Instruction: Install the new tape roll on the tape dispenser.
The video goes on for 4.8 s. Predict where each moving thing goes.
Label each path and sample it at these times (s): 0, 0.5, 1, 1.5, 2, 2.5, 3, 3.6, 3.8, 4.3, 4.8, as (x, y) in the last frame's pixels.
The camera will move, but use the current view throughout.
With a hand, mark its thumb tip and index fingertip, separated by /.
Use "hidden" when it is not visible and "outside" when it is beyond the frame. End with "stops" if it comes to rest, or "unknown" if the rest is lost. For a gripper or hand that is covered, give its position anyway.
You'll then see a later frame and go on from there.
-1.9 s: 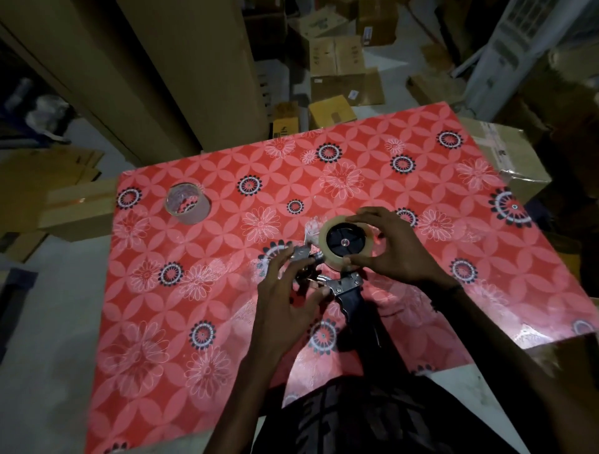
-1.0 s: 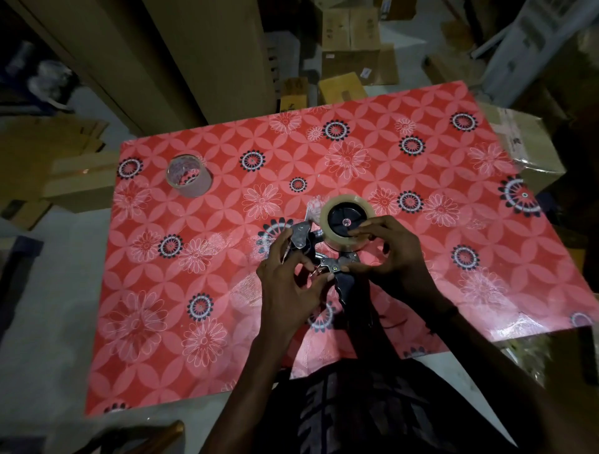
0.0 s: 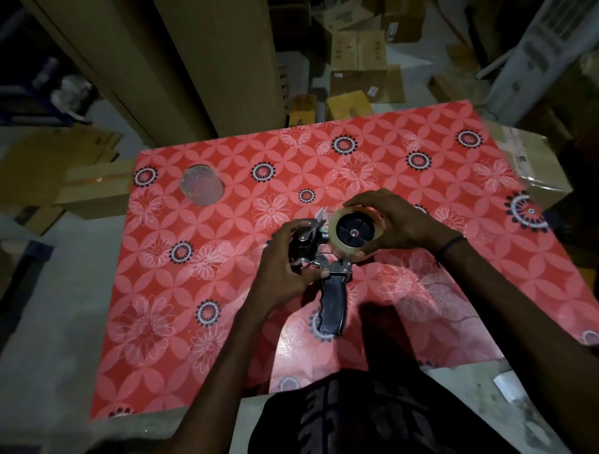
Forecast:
full roll of clear packing tape: (355, 232) (355, 231) (346, 235) (344, 233) (341, 223) (333, 221) (326, 221) (321, 217) stops
left hand: (329, 269)/(309, 225) (320, 253)/(326, 240) (320, 254)/(319, 254) (311, 257)/(311, 255) (307, 267)/(307, 265) (314, 269)/(314, 272) (308, 275)/(309, 278) (297, 284)/(289, 287) (297, 278)/(293, 279) (296, 285)/(295, 286) (290, 277)/(289, 280)
right hand: (358, 252)/(350, 205) (347, 259)/(349, 210) (321, 272)/(332, 214) (318, 272)/(334, 209) (326, 270)/(339, 199) (334, 290)/(349, 256) (342, 286)/(350, 257) (351, 272)/(352, 244) (360, 265)/(357, 239) (361, 265)/(357, 239) (357, 268)/(359, 235)

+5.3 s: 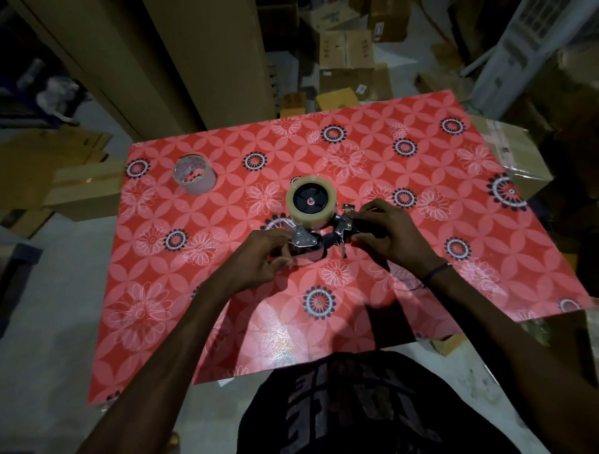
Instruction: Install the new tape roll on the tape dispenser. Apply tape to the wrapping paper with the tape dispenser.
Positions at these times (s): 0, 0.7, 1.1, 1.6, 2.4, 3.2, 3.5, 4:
black handheld tape dispenser: (327, 235) (327, 234) (327, 235) (326, 233) (331, 232) (343, 222) (365, 222) (397, 228)
full roll of clear packing tape: (311, 200) (310, 201) (309, 201) (310, 201) (311, 201) (327, 187) (357, 180) (388, 189)
left hand: (287, 259)/(284, 263) (290, 251)/(287, 252) (291, 249)/(290, 250) (292, 249)/(292, 249) (333, 256)/(304, 231) (343, 254)/(305, 214) (362, 253)/(332, 208) (332, 281)/(312, 258)
right hand: (353, 236)/(350, 213) (349, 245)/(350, 213) (346, 246)/(348, 212) (350, 241)/(356, 195) (346, 222)/(354, 201) (354, 239)/(368, 208) (375, 234)/(394, 205) (397, 246)/(423, 224)

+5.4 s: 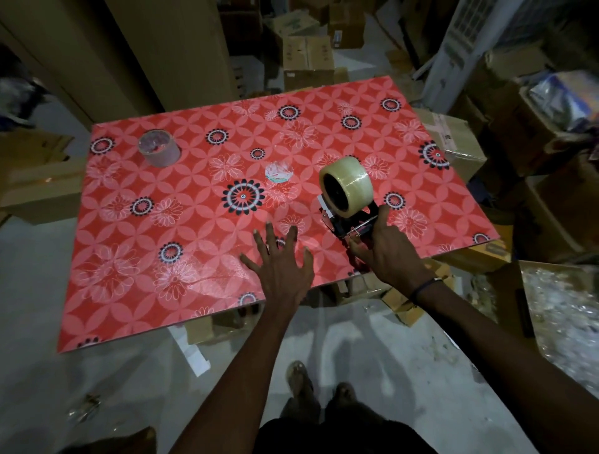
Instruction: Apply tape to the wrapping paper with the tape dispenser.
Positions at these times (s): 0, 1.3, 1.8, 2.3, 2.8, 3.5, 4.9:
black handheld tape dispenser: (350, 223) (382, 264) (383, 268) (407, 309) (413, 298) (453, 282) (401, 195)
full roll of clear packing tape: (346, 186) (379, 227) (380, 230) (407, 273) (413, 260) (417, 247) (375, 192)
left hand: (305, 250)/(293, 228) (319, 251)/(292, 228) (330, 260)/(296, 231) stops
right hand: (349, 235)/(375, 211) (377, 279)/(410, 254) (378, 284)/(415, 256) (394, 336)/(431, 306) (405, 317)/(432, 300) (452, 306)/(470, 271) (395, 239)/(401, 202)

